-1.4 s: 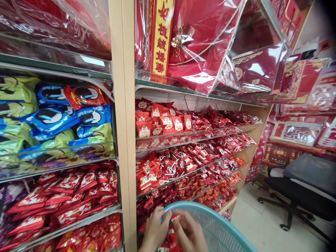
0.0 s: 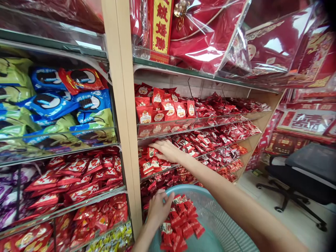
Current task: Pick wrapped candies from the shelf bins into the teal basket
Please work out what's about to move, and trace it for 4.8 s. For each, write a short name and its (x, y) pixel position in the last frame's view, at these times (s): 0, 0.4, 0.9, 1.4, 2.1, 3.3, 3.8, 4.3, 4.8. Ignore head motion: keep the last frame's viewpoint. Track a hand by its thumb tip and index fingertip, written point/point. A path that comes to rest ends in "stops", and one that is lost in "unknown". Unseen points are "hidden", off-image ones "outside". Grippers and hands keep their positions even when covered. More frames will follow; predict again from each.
teal plastic basket: (198, 228) (200, 229) (209, 230) (207, 231) (207, 230) (207, 231) (206, 230) (204, 227) (204, 223)
red wrapped candy with cream label: hidden (181, 171) (173, 214) hidden hidden hidden hidden hidden hidden
right hand: (156, 155)/(149, 146) (184, 177)/(180, 161) (172, 231)/(168, 224) (165, 226)/(164, 217) (159, 251)/(161, 222) (168, 237)/(159, 223) (166, 242)/(158, 225) (164, 239)/(159, 221) (172, 212)/(166, 205)

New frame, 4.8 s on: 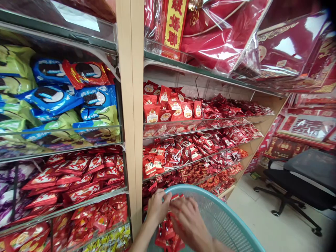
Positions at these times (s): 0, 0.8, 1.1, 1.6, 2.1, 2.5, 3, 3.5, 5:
teal plastic basket: (207, 228) (201, 237) (202, 234) (204, 235) (202, 234) (205, 237) (203, 235) (205, 231) (209, 243)
red wrapped candy with cream label: hidden (154, 155) (161, 162) (180, 203) hidden hidden hidden hidden hidden
red wrapped candy with cream label: hidden hidden hidden hidden hidden hidden hidden (159, 163) (189, 198)
right hand: (175, 215)/(168, 207) (148, 163)/(151, 155) (164, 162)/(164, 153) (188, 208)/(177, 197) (173, 213)/(171, 212) (171, 219)/(171, 218) (172, 217)/(167, 214) (169, 165)/(164, 162) (194, 195)/(187, 195)

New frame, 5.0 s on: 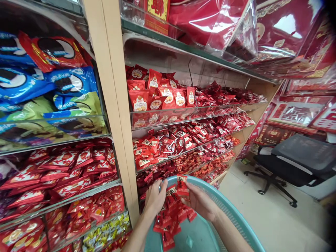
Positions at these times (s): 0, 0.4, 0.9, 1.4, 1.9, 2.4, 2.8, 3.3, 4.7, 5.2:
teal plastic basket: (201, 224) (200, 222) (201, 221) (200, 222) (197, 216) (192, 211) (191, 211) (195, 215) (206, 226) (207, 226)
right hand: (187, 183)/(181, 183) (186, 184)/(184, 184) (182, 185)/(184, 183) (183, 183)/(181, 185) (187, 175)/(185, 174) (152, 140)/(142, 138) (149, 142)/(140, 136) (155, 158)/(156, 140) (157, 218)/(156, 210) (159, 209)/(156, 203)

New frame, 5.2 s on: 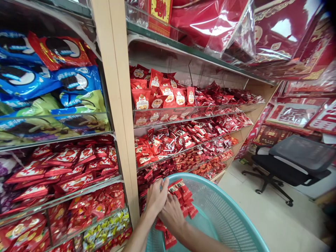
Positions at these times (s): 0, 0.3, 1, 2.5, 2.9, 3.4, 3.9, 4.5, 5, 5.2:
teal plastic basket: (205, 220) (204, 219) (197, 219) (195, 208) (195, 213) (200, 217) (203, 221) (205, 222) stops
red wrapped candy with cream label: hidden hidden hidden (157, 139) (162, 141) (193, 190) (185, 202) (183, 206) (183, 208) (182, 203)
left hand: (167, 179)/(166, 189) (166, 178)/(166, 188) (166, 178)/(167, 185) (167, 178)/(168, 183) (167, 177)/(168, 187) (166, 178)/(166, 188) (169, 177)/(170, 186) (171, 178)/(171, 187) stops
right hand: (159, 205)/(155, 200) (160, 206)/(158, 201) (172, 175)/(173, 178) (157, 140)/(158, 141) (167, 135)/(169, 140) (191, 180)/(187, 184) (193, 190)/(181, 189) (189, 199)/(180, 198) (190, 197)/(177, 199) (188, 201)/(176, 203)

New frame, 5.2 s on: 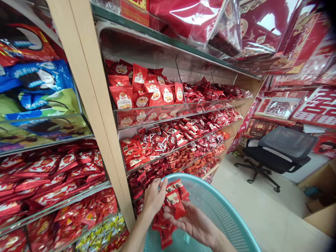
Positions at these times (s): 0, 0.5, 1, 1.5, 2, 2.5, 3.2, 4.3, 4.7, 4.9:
teal plastic basket: (200, 223) (200, 222) (200, 216) (198, 217) (200, 218) (202, 220) (202, 220) (194, 217) (189, 212) (187, 210)
red wrapped candy with cream label: (175, 204) (178, 195) (174, 188) (170, 187) hidden hidden hidden hidden hidden hidden
left hand: (165, 179)/(166, 188) (167, 178)/(167, 186) (167, 177)/(168, 184) (165, 178)/(166, 184) (164, 178)/(165, 187) (164, 179)/(164, 188) (164, 179)/(163, 190) (162, 180)/(161, 191) (162, 180)/(160, 191) (159, 180)/(157, 192)
right hand: (181, 201)/(169, 205) (179, 203)/(180, 187) (175, 191)/(174, 176) (170, 190)/(169, 179) (174, 210)/(175, 207) (170, 208)/(170, 207) (173, 204)/(174, 206) (163, 176)/(162, 174) (136, 141)/(126, 135) (128, 144)/(121, 137)

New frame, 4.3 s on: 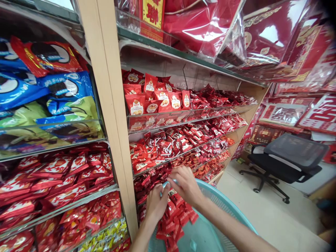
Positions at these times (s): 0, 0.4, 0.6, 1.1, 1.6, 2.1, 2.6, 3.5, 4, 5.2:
teal plastic basket: (201, 225) (195, 220) (193, 217) (194, 220) (193, 220) (195, 219) (199, 223) (207, 228) (211, 228) (243, 213)
red wrapped candy with cream label: hidden hidden hidden hidden (135, 144) (160, 153) (186, 197) (183, 204) (177, 196) hidden
left hand: (168, 185)/(166, 196) (167, 184)/(165, 197) (165, 185)/(162, 197) (165, 185)/(163, 197) (164, 186)/(163, 197) (165, 184)/(164, 195) (165, 183)/(165, 193) (168, 184)/(167, 196) (172, 183)/(172, 190) (203, 174)/(202, 185)
right hand: (170, 181)/(168, 179) (142, 145)/(132, 138) (134, 147)/(128, 141) (137, 145)/(130, 138) (136, 145)/(130, 139) (162, 153)/(160, 146) (187, 185)/(180, 186) (182, 210)/(182, 193) (177, 198)/(175, 181) (227, 177)/(229, 179)

